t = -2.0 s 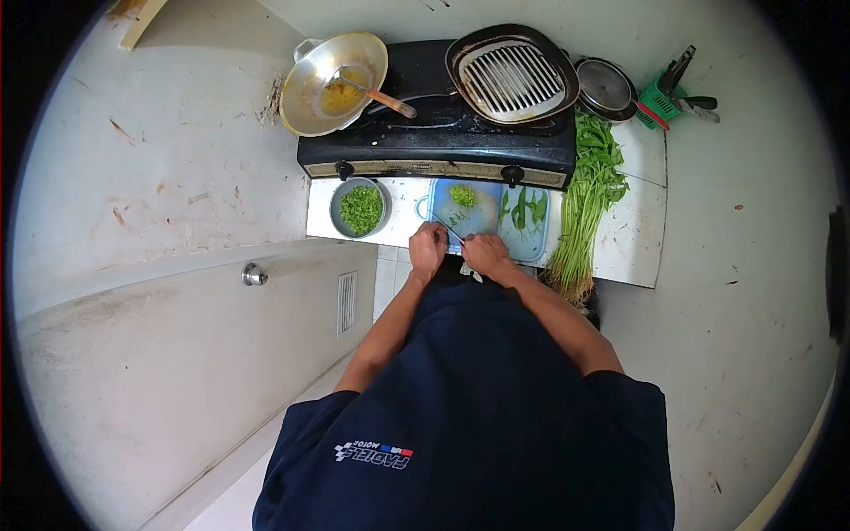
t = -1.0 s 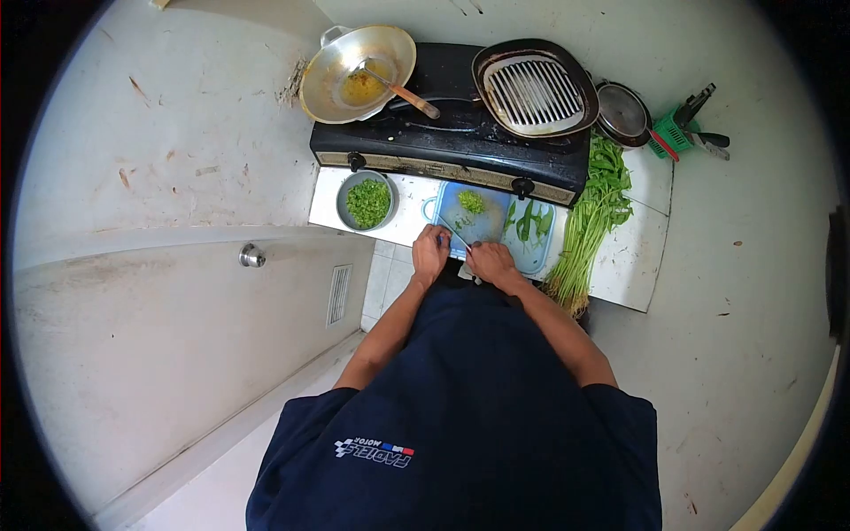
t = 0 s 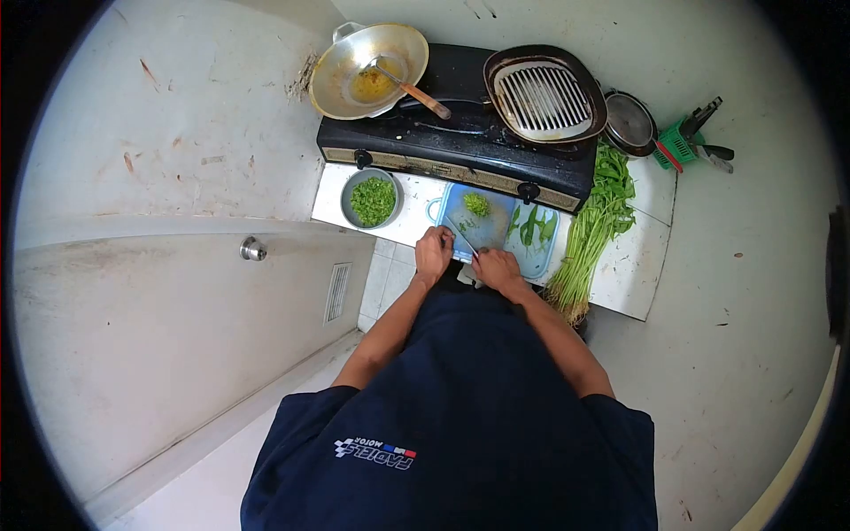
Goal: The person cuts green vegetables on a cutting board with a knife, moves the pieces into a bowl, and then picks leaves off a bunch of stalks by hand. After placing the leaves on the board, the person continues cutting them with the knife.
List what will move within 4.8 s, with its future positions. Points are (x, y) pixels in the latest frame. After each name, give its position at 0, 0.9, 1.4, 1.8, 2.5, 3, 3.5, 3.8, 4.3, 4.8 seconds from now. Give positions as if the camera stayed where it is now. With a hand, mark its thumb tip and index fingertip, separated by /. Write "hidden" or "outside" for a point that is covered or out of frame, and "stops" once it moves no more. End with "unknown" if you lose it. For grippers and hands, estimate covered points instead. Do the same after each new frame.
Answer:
small kitchen knife with red handle: (469, 246) (467, 246) (464, 246) (468, 245) (468, 246) (463, 249) (477, 241) stops
right hand: (474, 259)/(484, 260) (473, 261)/(483, 262) (468, 257)/(478, 259) (473, 259)/(484, 260) (473, 259)/(483, 262) (466, 261)/(478, 261) (482, 258)/(491, 257) stops

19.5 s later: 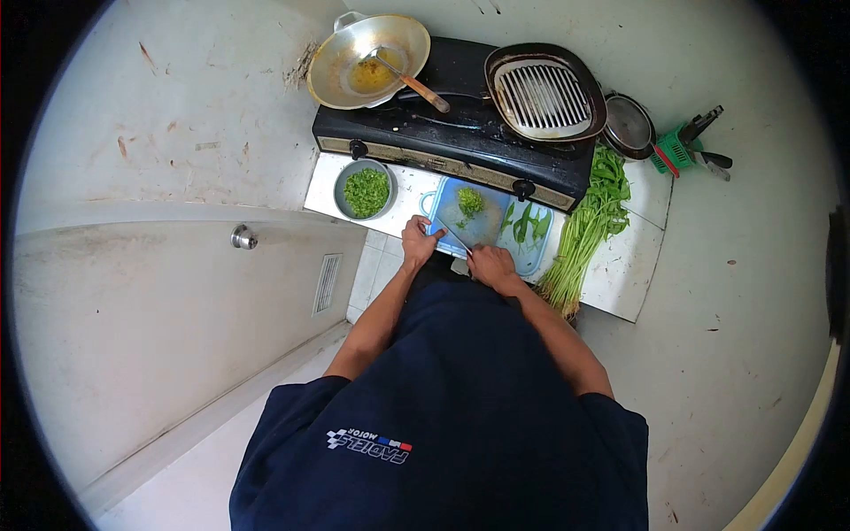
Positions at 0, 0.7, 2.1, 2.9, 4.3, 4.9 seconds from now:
small kitchen knife with red handle: (462, 243) (463, 245) (476, 224) (466, 248) (471, 225) (469, 226)
left hand: (445, 231)/(427, 226) (445, 232)/(427, 226) (457, 231)/(467, 210) (423, 244)/(415, 224) (434, 204)/(444, 188) (444, 203)/(462, 193)
right hand: (470, 258)/(479, 259) (469, 259)/(478, 261) (483, 242)/(494, 238) (476, 259)/(485, 254) (478, 247)/(488, 242) (469, 245)/(479, 243)

